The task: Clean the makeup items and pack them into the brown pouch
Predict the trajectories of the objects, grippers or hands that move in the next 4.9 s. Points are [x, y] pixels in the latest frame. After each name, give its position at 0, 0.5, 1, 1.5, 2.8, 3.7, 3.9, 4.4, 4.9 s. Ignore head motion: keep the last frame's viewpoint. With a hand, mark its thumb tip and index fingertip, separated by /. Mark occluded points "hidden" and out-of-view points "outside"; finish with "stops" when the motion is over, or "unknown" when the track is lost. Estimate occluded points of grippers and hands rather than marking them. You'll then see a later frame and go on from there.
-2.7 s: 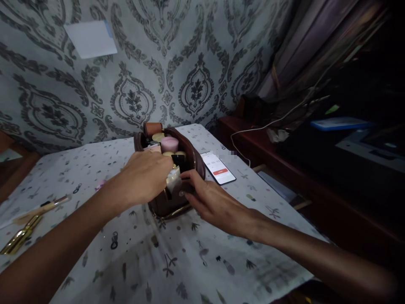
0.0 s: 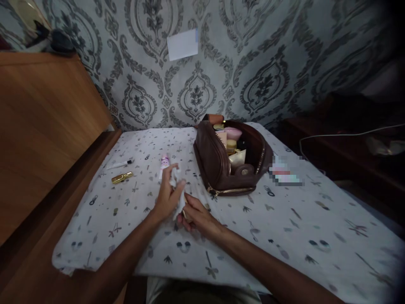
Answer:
white wipe: [178, 194] [165, 191] [171, 200] [166, 193] [175, 215] [168, 197] [179, 201] [189, 205] [225, 190]
slim beige tube with metallic cap: [185, 214] [178, 196] [186, 199] [183, 191] [189, 198] [174, 185] [183, 178] [205, 196] [340, 136]
left hand: [181, 176]/[177, 168] [169, 167]/[171, 179] [180, 179]/[173, 187] [165, 166]/[175, 174] [187, 208]/[186, 198] [174, 174]/[174, 177] [191, 191]/[189, 190] [199, 210]/[198, 193] [231, 188]/[245, 182]
right hand: [178, 199]/[179, 205] [183, 199]/[177, 204] [184, 201]/[180, 193] [182, 196]/[182, 198] [197, 189]/[198, 191] [182, 208]/[186, 205] [187, 207]/[191, 203] [215, 188]/[210, 191] [375, 129]/[365, 137]

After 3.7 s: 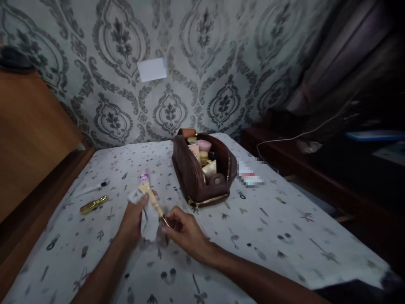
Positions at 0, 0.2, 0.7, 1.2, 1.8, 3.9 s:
white wipe: [147, 220] [159, 222] [171, 223] [201, 203] [221, 190] [176, 209]
slim beige tube with metallic cap: [154, 203] [162, 195] [184, 211] [265, 157] [235, 148] [221, 165]
left hand: [151, 193]/[153, 196] [170, 208]/[169, 207] [180, 227]/[179, 209] [206, 199]/[217, 193] [204, 184]/[224, 169] [171, 204]/[180, 198]
right hand: [163, 229]/[167, 225] [168, 227]/[172, 222] [190, 204]/[187, 206] [292, 142]/[289, 148] [240, 136]/[238, 145] [203, 193]/[200, 195]

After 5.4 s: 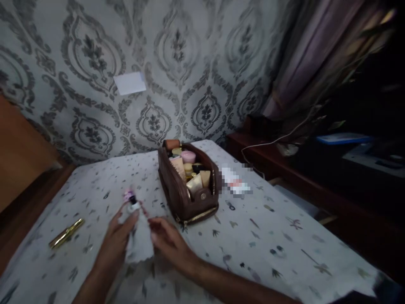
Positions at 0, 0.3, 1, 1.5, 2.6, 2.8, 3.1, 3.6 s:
white wipe: [139, 238] [144, 242] [131, 253] [114, 267] [146, 271] [142, 275] [145, 275] [143, 279]
slim white tube with black cap: [137, 211] [148, 225] [142, 244] [134, 249] [156, 237] [161, 233] stops
left hand: [142, 210]/[136, 207] [145, 214]/[144, 206] [128, 209]/[129, 222] [119, 214]/[127, 235] [159, 233]/[159, 241] [162, 241]/[162, 237] [164, 243]/[163, 250] [165, 249]/[158, 257]
right hand: [150, 234]/[148, 227] [150, 234]/[153, 238] [144, 250]/[150, 258] [148, 248]/[142, 258] [158, 227]/[156, 226] [165, 219]/[163, 218] [161, 226]/[162, 228] [158, 234]/[158, 234]

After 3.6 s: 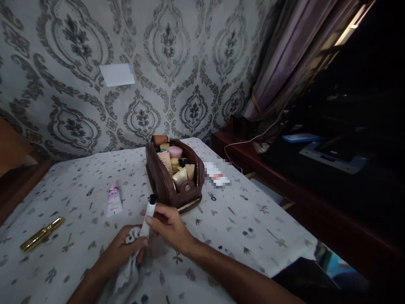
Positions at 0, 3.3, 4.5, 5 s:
white wipe: [129, 266] [152, 137] [151, 121] [162, 129]
slim white tube with black cap: [148, 219] [168, 136] [163, 124] [162, 140]
left hand: [150, 237]/[144, 246] [167, 123]/[160, 129] [164, 110]/[156, 116] [164, 132]/[158, 136]

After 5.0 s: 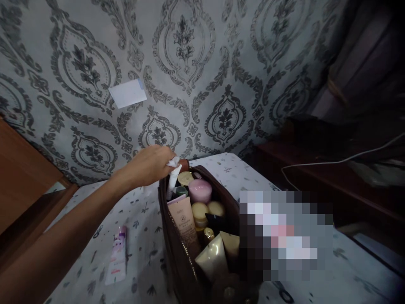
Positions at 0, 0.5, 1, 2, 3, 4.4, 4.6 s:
white wipe: [173, 161] [153, 163] [154, 197] [123, 265] [115, 288] [119, 291] [119, 287]
slim white tube with black cap: [173, 179] [187, 145] [199, 154] [172, 187] [170, 187] [198, 191] [194, 183]
left hand: [177, 165]/[166, 173] [162, 128]/[157, 143] [165, 152]/[165, 169] [138, 216]/[137, 233] [132, 234]/[132, 249] [134, 244]/[131, 260] [133, 243]/[130, 261]

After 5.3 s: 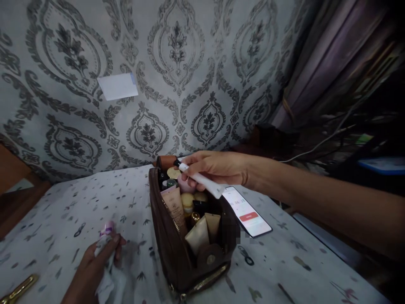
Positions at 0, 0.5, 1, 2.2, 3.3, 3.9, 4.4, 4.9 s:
white wipe: [111, 274] [109, 280] [106, 279] [106, 279] [105, 285] [104, 289] [98, 299] outside
slim white tube with black cap: [202, 179] [177, 168] [164, 174] [164, 178] [166, 186] [166, 189] hidden hidden
gold mascara tube: [19, 289] [19, 289] [19, 289] [19, 289] [19, 289] [19, 289] [19, 289] outside
left hand: [125, 234]/[122, 247] [121, 238]/[118, 251] [123, 237]/[120, 247] [123, 237]/[120, 248] [122, 236]/[120, 248] [122, 238]/[121, 246] [108, 249]/[111, 256] outside
right hand: [180, 169]/[182, 167] [187, 169]/[177, 171] [168, 177]/[161, 177] [166, 181]/[160, 180] [170, 183]/[163, 188] [173, 186]/[164, 193] [171, 190]/[161, 192] [175, 189]/[165, 187]

